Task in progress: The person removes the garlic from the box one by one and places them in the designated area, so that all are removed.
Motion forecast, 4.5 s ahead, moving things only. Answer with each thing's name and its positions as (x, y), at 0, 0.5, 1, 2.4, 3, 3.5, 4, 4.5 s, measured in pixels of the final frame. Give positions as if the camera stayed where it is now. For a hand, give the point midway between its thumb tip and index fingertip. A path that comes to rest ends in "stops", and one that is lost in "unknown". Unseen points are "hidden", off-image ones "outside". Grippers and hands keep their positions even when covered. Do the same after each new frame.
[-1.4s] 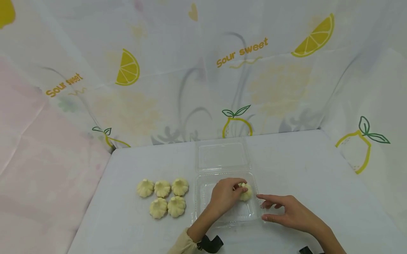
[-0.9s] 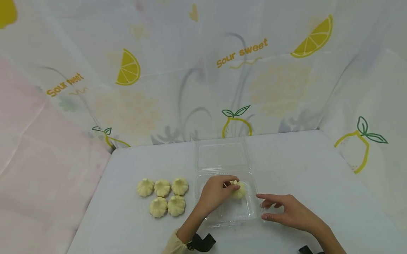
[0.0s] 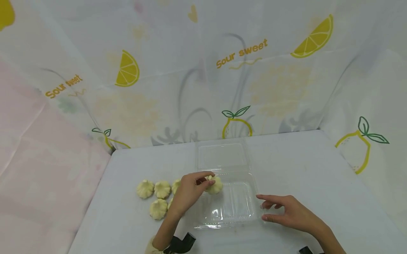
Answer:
white garlic bulb: (214, 185) (205, 184) (192, 182) (157, 187) (147, 193) (144, 197) (143, 199) hidden
left hand: (210, 180) (200, 179) (186, 178) (150, 179) (140, 186) (137, 191) (136, 194) unknown

